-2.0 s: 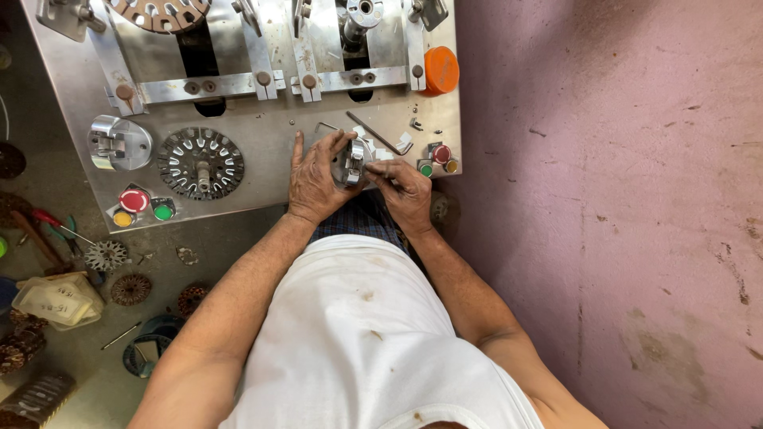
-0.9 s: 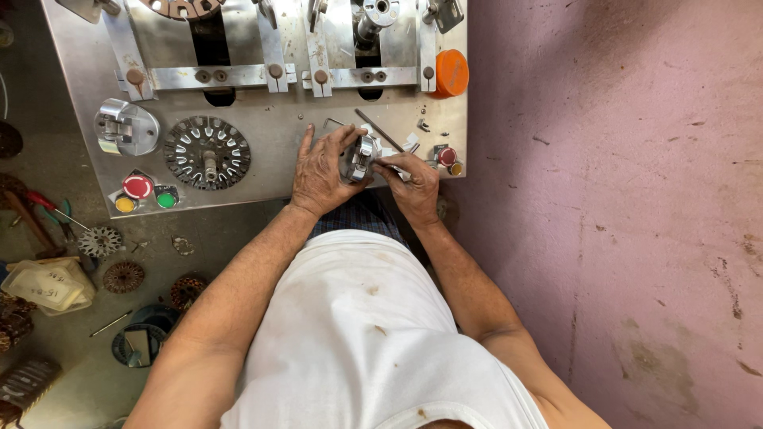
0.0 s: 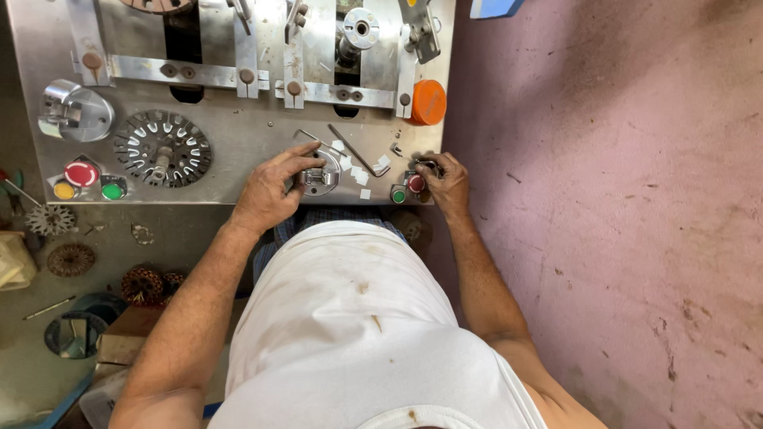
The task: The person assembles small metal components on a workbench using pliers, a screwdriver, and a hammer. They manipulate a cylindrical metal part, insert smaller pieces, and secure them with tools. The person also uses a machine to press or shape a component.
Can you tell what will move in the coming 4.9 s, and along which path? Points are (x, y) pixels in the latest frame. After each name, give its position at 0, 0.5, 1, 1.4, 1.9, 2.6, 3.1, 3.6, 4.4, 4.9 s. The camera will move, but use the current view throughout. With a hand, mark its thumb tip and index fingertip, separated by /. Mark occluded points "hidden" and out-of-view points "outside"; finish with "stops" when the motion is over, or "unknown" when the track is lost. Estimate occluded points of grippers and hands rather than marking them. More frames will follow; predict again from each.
cylindrical metal fixture: (318, 173) (299, 182) (307, 183) stops
thin dark hex key: (429, 163) (382, 155) (365, 150) (351, 145) (333, 139) (323, 168) (311, 168) (322, 169) (318, 166) (325, 171)
left hand: (304, 186)/(323, 161) (332, 186)/(284, 158) (334, 188)/(291, 165) stops
right hand: (418, 168)/(421, 160) (365, 161)/(369, 154) (320, 177)/(321, 168) (309, 174)/(314, 156) (331, 152)/(330, 142) (317, 177)/(313, 166) (304, 183)/(301, 172) (306, 183)/(315, 169) (308, 188)/(304, 169) (309, 182)/(324, 170)

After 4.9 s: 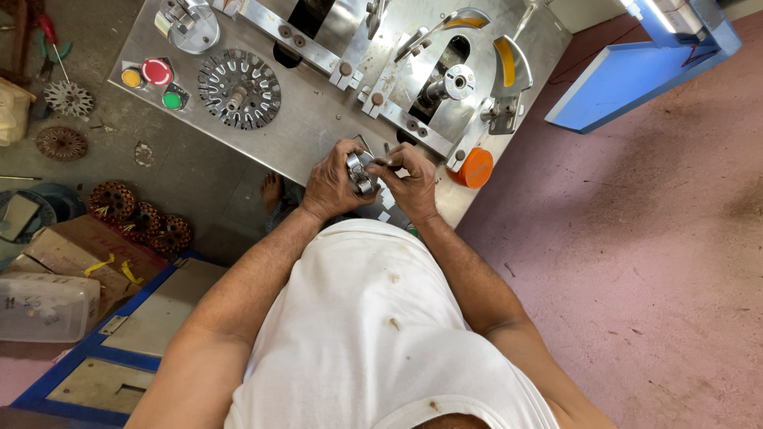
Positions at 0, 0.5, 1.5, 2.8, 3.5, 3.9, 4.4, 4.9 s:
cylindrical metal fixture: (361, 172) (360, 173) (364, 171) (366, 169) (372, 182) stops
thin dark hex key: (387, 166) (388, 164) hidden (400, 150) (377, 200) (373, 205) stops
left hand: (374, 189)/(357, 149) (375, 189)/(357, 149) (378, 190)/(359, 150) (382, 194)/(361, 147) (363, 206)/(393, 167) (360, 204)/(393, 168) (352, 201)/(390, 172) (362, 206)/(392, 166)
right hand: (370, 167)/(386, 165) (368, 169)/(374, 159) (393, 164)/(379, 157) (400, 157)/(400, 146) (374, 208)/(379, 202) (373, 209)/(377, 203) (386, 209)/(373, 199) (365, 199)/(375, 202)

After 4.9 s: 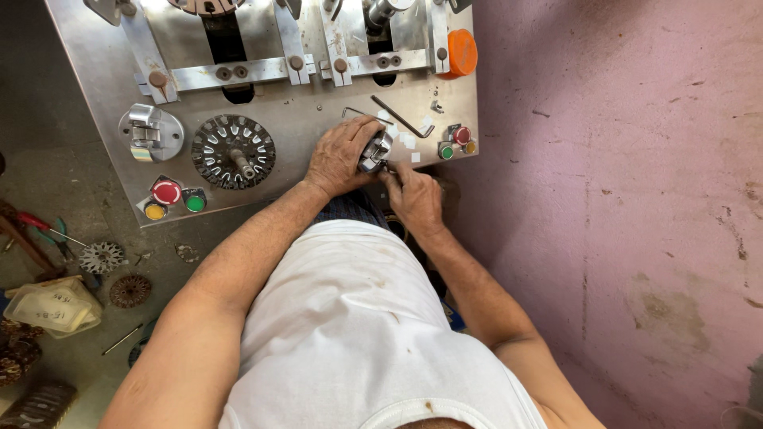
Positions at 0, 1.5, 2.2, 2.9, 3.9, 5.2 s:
thin dark hex key: (390, 172) hidden (409, 172) hidden hidden hidden
left hand: (383, 178)/(380, 126) (397, 173)/(397, 158) (397, 169)/(391, 156) (395, 167)/(396, 151) (379, 180)/(386, 131) (379, 181)/(391, 132)
right hand: (381, 171)/(391, 166) (402, 152)/(416, 164) (389, 187)/(414, 165) (395, 142)/(412, 161) (393, 171)/(390, 165) (387, 173)/(395, 167)

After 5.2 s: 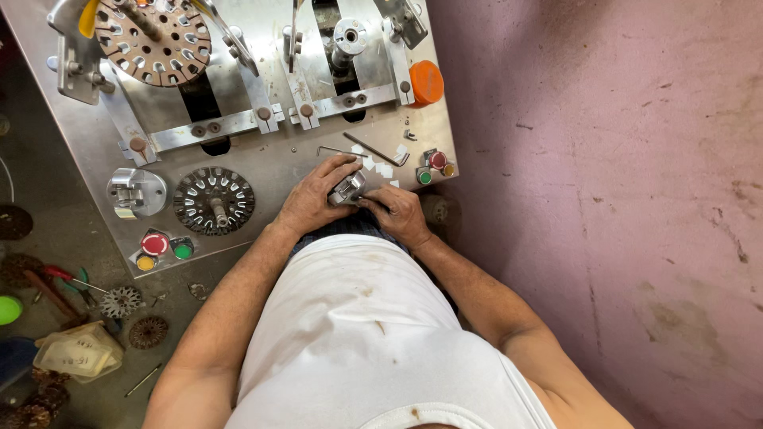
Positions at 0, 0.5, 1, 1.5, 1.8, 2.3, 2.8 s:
cylindrical metal fixture: (347, 188) (342, 171) (339, 163) (341, 162) (344, 164) (347, 170) (377, 127)
thin dark hex key: hidden (420, 114) (441, 106) stops
orange round container: (426, 82) (426, 82) (428, 69) (494, 115) (467, 148) hidden hidden
left hand: (353, 211)/(359, 163) (357, 195)/(325, 145) (358, 188)/(320, 144) (360, 187)/(324, 138) (363, 191)/(333, 141) (348, 190)/(346, 139) (336, 146)/(328, 142)
right hand: (360, 203)/(366, 197) (427, 119)/(431, 112) (421, 101)/(440, 42) (498, 111)/(498, 109) (490, 124)/(499, 113) (356, 183)/(347, 155) (377, 128)/(390, 113)

